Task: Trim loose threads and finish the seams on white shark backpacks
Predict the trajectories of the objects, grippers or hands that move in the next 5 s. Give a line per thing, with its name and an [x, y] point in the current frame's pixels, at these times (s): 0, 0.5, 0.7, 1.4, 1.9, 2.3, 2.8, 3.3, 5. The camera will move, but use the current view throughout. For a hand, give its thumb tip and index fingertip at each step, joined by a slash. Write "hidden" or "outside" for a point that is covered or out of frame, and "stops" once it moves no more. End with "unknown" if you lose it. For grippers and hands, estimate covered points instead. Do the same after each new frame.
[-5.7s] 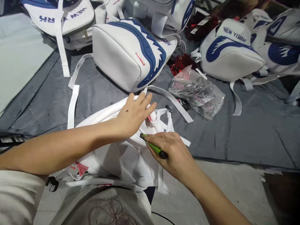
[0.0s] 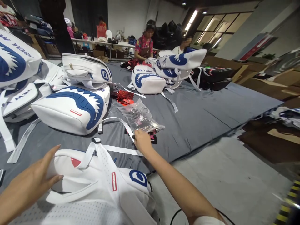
green pen-shaped thread trimming tool: hidden hidden [118, 148] [128, 140] [135, 134] [100, 222] [88, 194] [72, 199] [212, 138]
white shark backpack: [94, 191] [87, 200] [85, 202] [84, 205] [71, 221] outside outside outside [224, 124]
black and pink tag: hidden hidden [128, 132] [129, 131] [128, 129] [56, 214] [60, 206] [52, 205] hidden
left hand: [59, 167]/[57, 148] [59, 168]/[60, 147] [58, 169]/[59, 147] [58, 168]/[59, 147] [62, 168]/[58, 144] [71, 189]/[69, 196] [35, 219]/[17, 191] [36, 219]/[19, 192] [112, 119]/[111, 104]
right hand: [137, 138]/[136, 135] [130, 143]/[130, 141] [123, 148]/[123, 145] [130, 135]/[131, 134] [135, 137]/[131, 131] [90, 205]/[78, 195] [89, 193]/[80, 195] [70, 197]/[68, 192] [210, 140]/[204, 135]

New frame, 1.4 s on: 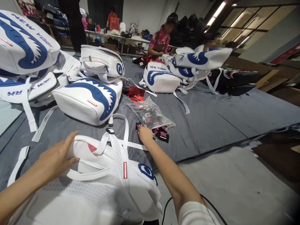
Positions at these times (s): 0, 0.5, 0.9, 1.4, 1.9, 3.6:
green pen-shaped thread trimming tool: [138, 135] [146, 130] [121, 199] [103, 177] [89, 179] [228, 144]
white shark backpack: [98, 186] [89, 196] outside outside [61, 223] [247, 131]
black and pink tag: [139, 127] [141, 125] [87, 185] [82, 182] [74, 180] hidden
left hand: [76, 151]/[77, 133] [81, 151]/[77, 130] [94, 169]/[91, 175] [60, 189]/[48, 163] [60, 189]/[48, 165] [127, 114]/[128, 98]
right hand: [140, 131]/[141, 130] [147, 133]/[142, 127] [110, 185]/[102, 174] [103, 177]/[96, 177] [87, 177]/[84, 173] [226, 146]/[220, 140]

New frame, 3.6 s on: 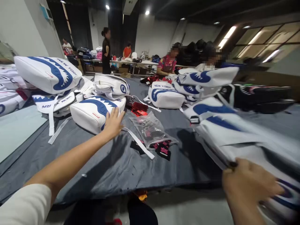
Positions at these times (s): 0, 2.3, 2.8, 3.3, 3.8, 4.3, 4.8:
green pen-shaped thread trimming tool: [232, 165] [104, 190] [133, 212] outside [130, 190] [124, 193] [122, 178]
white shark backpack: [248, 150] [231, 153] stops
white shark backpack: [97, 113] [75, 181] [79, 174] [85, 179] [93, 185] [94, 185] [92, 178]
right hand: [229, 167]/[223, 160] [106, 198]/[96, 186] [86, 205]/[88, 198] outside/[163, 214] [128, 191]/[125, 182] [124, 190]/[123, 186] [123, 176]/[118, 169]

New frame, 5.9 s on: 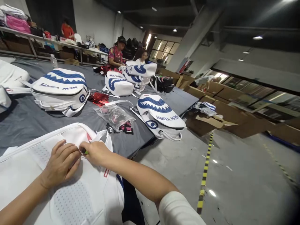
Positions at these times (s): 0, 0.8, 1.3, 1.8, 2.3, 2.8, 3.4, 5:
green pen-shaped thread trimming tool: [84, 151] [101, 143] [101, 147] [116, 157] [109, 159] [107, 157] [106, 155] [106, 157]
white shark backpack: [66, 181] [65, 177] [54, 183] [60, 180] [57, 181] [55, 183] [54, 184] [53, 181]
left hand: [75, 158]/[80, 155] [66, 158]/[58, 151] [80, 158]/[82, 149] [92, 161]/[87, 160] [91, 161]/[86, 164] [90, 162]/[86, 164] stops
right hand: [81, 155]/[79, 151] [74, 147]/[75, 147] [88, 144]/[94, 138] [101, 156]/[102, 158] [96, 157]/[98, 161] stops

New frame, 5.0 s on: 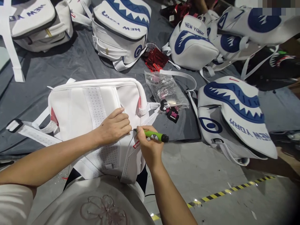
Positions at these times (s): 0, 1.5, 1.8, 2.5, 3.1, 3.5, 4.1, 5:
green pen-shaped thread trimming tool: [152, 135] hidden [129, 171] [140, 168] [132, 123] [136, 140] [129, 140] [127, 141]
white shark backpack: [99, 127] hidden [104, 204] [116, 170] [113, 158] stops

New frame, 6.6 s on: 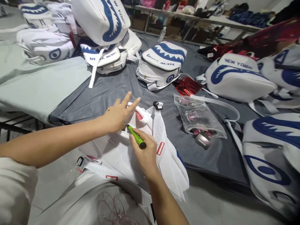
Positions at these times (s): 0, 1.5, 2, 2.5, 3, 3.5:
green pen-shaped thread trimming tool: [136, 137] [127, 134] [124, 133] [128, 133] [126, 133] [129, 133]
white shark backpack: [134, 156] [136, 148] [138, 148] [141, 146] [138, 146] [139, 147]
left hand: [124, 124]/[139, 100] [118, 116]/[131, 98] stops
right hand: [132, 134]/[131, 129] [123, 132]/[120, 126] [120, 135]/[119, 127] [125, 132]/[122, 125] stops

